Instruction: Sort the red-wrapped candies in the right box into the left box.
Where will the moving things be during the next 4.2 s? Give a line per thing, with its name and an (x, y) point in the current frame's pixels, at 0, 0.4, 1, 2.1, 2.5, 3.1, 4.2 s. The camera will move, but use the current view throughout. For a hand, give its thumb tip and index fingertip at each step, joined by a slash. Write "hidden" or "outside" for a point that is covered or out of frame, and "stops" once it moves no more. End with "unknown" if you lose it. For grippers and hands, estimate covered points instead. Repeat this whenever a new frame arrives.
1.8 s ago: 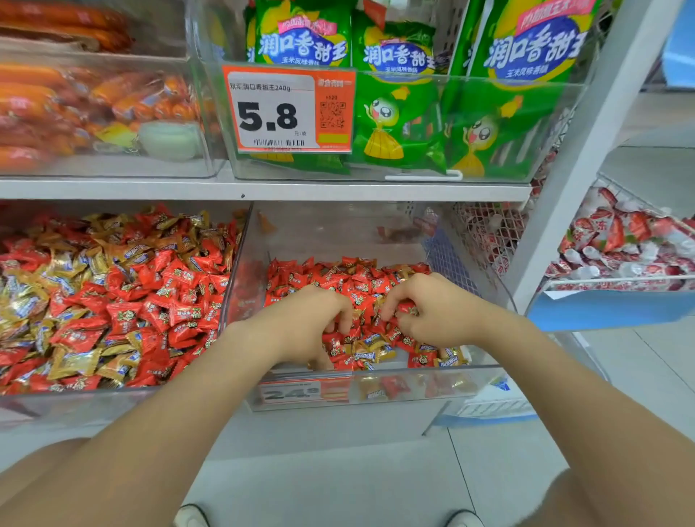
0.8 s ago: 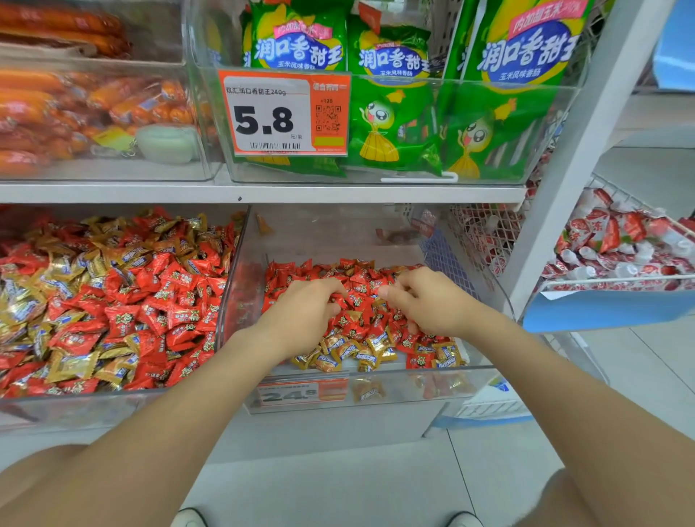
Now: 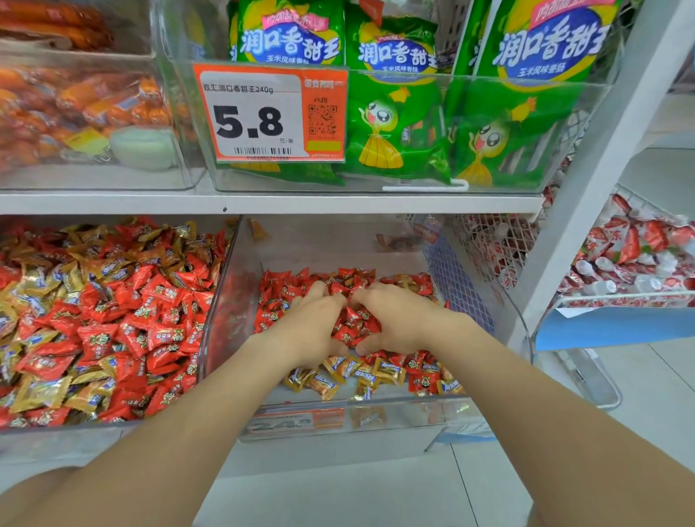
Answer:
handful of red-wrapped candies: hidden (350, 313) (333, 316) (352, 337) (353, 347) (332, 308) hidden
handful of red-wrapped candies: hidden (378, 325) (387, 309) (388, 353) (379, 353) (398, 297) hidden
left hand: (345, 350)/(342, 311) (354, 322)/(342, 307) (333, 325)/(345, 315) (364, 344)/(346, 353) (350, 376)/(346, 345) (346, 315)/(333, 324) (167, 288)/(180, 258)
right hand: (357, 352)/(352, 307) (368, 350)/(378, 326) (392, 310)/(375, 298) (379, 390)/(370, 337) (366, 370)/(374, 355) (373, 295)/(383, 316) (237, 275)/(216, 268)

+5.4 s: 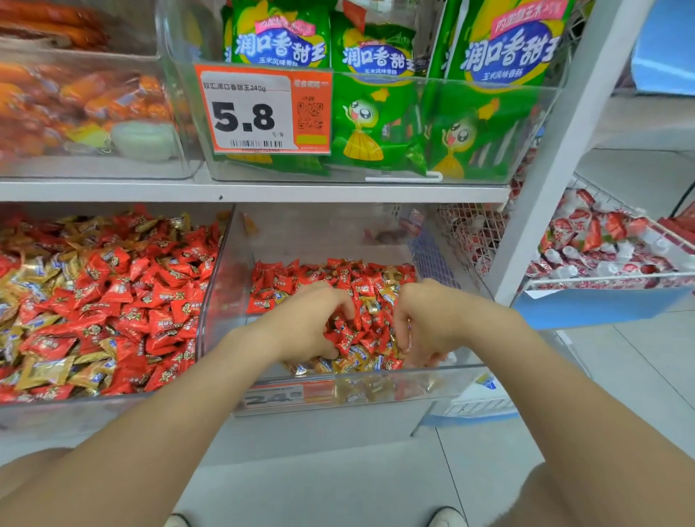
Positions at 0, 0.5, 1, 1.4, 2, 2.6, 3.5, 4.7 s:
handful of red-wrapped candies: hidden hidden hidden hidden (355, 322) (349, 321) (319, 291) hidden
left hand: (335, 356)/(354, 320) (368, 353)/(361, 341) (317, 310)/(324, 327) (309, 317)/(325, 306) (339, 326)/(333, 321) (329, 327)/(336, 320) (307, 289)/(314, 274) (238, 288)/(257, 284)
right hand: (418, 362)/(413, 347) (411, 365)/(394, 351) (423, 351)/(404, 353) (402, 315)/(381, 324) (361, 344)/(359, 319) (361, 343)/(362, 323) (333, 278)/(331, 280) (304, 290)/(276, 295)

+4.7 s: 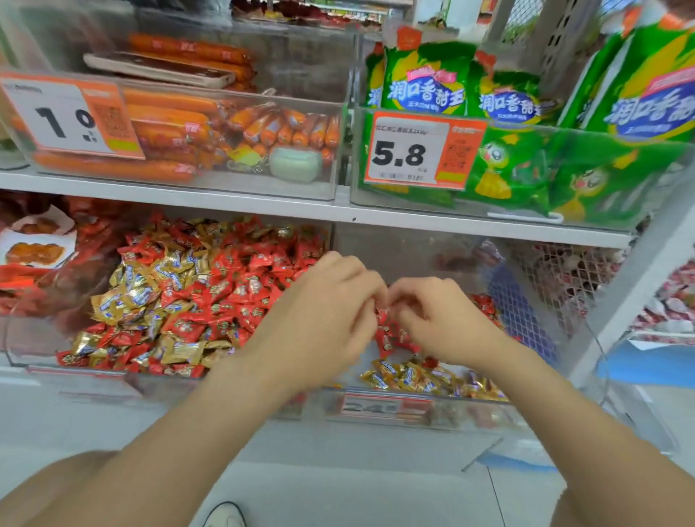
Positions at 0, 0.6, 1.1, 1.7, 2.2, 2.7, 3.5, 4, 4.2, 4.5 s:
handful of red-wrapped candies: hidden hidden hidden (411, 321) (363, 274) (275, 253) hidden hidden hidden hidden
handful of red-wrapped candies: hidden hidden (476, 387) (432, 347) (406, 286) (306, 234) hidden hidden hidden hidden
left hand: (364, 302)/(377, 300) (383, 352)/(420, 336) (408, 356)/(426, 344) (420, 325)/(418, 330) (372, 284)/(379, 264) (273, 263)/(266, 220) (412, 316)/(381, 293) (396, 318)/(394, 295) (393, 328)/(416, 299) (396, 355)/(404, 314)
right hand: (405, 310)/(380, 311) (501, 385)/(493, 398) (483, 393)/(478, 389) (429, 356)/(418, 341) (401, 289)/(385, 284) (306, 237)/(295, 229) (481, 325)/(479, 321) (449, 331)/(417, 301) (483, 314)/(442, 295) (502, 359)/(488, 338)

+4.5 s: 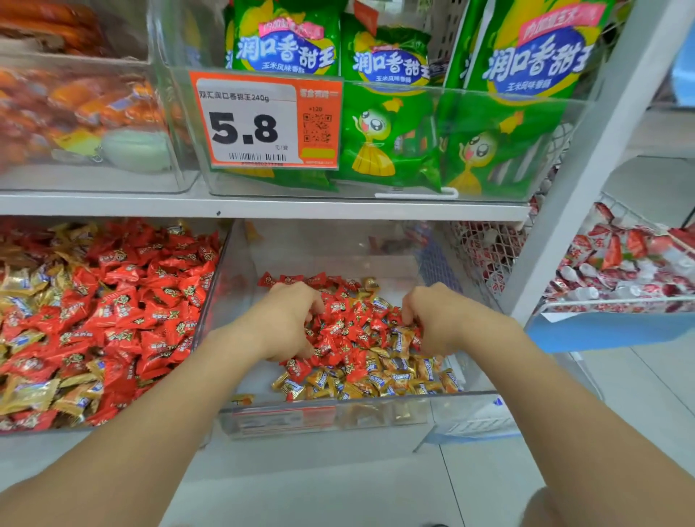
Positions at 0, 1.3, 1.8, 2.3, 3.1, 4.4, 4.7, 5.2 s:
handful of red-wrapped candies: hidden (348, 325) (346, 341) (344, 320) (189, 276) hidden hidden hidden
left hand: (313, 356)/(323, 310) (315, 315)/(335, 309) (334, 383)/(333, 316) (332, 341)/(324, 338) (160, 272)/(156, 257) (294, 344)/(311, 329) (307, 353)/(313, 326) (353, 342)/(357, 311)
right hand: (426, 344)/(413, 324) (398, 283)/(379, 305) (343, 379)/(331, 303) (344, 343)/(344, 319) (167, 295)/(187, 277) (374, 318)/(362, 319) (366, 371)/(351, 330) (390, 370)/(370, 316)

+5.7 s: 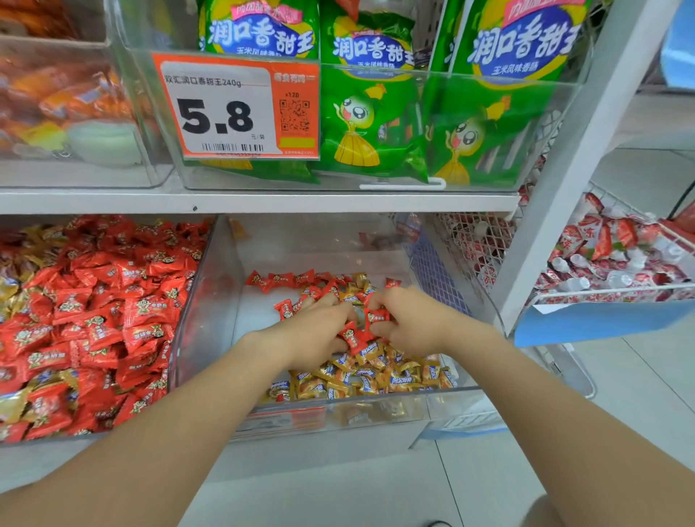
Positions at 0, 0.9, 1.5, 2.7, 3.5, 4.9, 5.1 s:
handful of red-wrapped candies: hidden (313, 304) (308, 312) (216, 288) (125, 268) hidden hidden
left hand: (346, 345)/(351, 327) (297, 319)/(307, 302) (286, 333)/(300, 293) (221, 293)/(244, 273) (98, 269)/(116, 227) (315, 317)/(306, 313) (302, 293)/(279, 271)
right hand: (370, 326)/(367, 312) (380, 311)/(369, 321) (341, 332)/(328, 315) (307, 276)/(308, 297) (133, 270)/(114, 242) (364, 299)/(370, 310) (387, 288)/(370, 291)

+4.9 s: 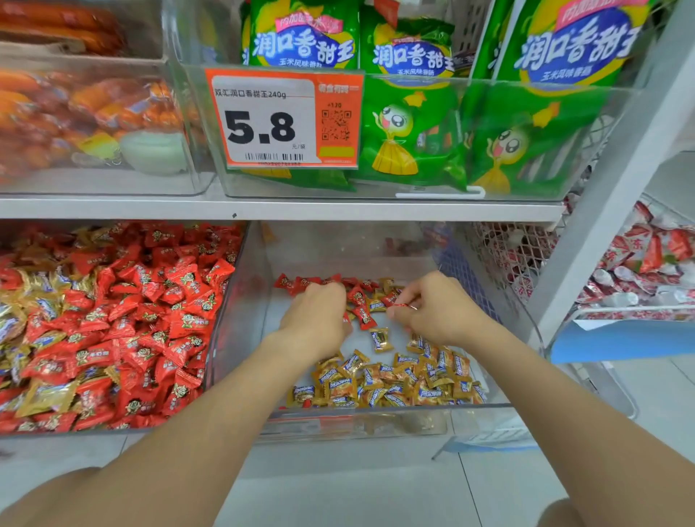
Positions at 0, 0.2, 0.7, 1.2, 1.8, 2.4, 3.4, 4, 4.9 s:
handful of red-wrapped candies: hidden hidden hidden hidden (328, 314) hidden (366, 306) (202, 275) hidden
handful of red-wrapped candies: (403, 305) (395, 302) (401, 301) (407, 300) (384, 314) (406, 314) (409, 297) (250, 273) hidden
left hand: (342, 323)/(333, 318) (329, 298)/(308, 275) (341, 314)/(329, 295) (349, 317)/(353, 311) (308, 324)/(327, 321) (311, 328)/(336, 320) (368, 311)/(367, 308) (179, 286)/(181, 275) (235, 309)/(260, 292)
right hand: (392, 307)/(398, 318) (416, 296)/(397, 299) (403, 318)/(391, 291) (398, 301)/(403, 293) (368, 317)/(398, 326) (408, 304)/(401, 316) (408, 295)/(418, 315) (242, 272)/(229, 268) (299, 363)/(291, 352)

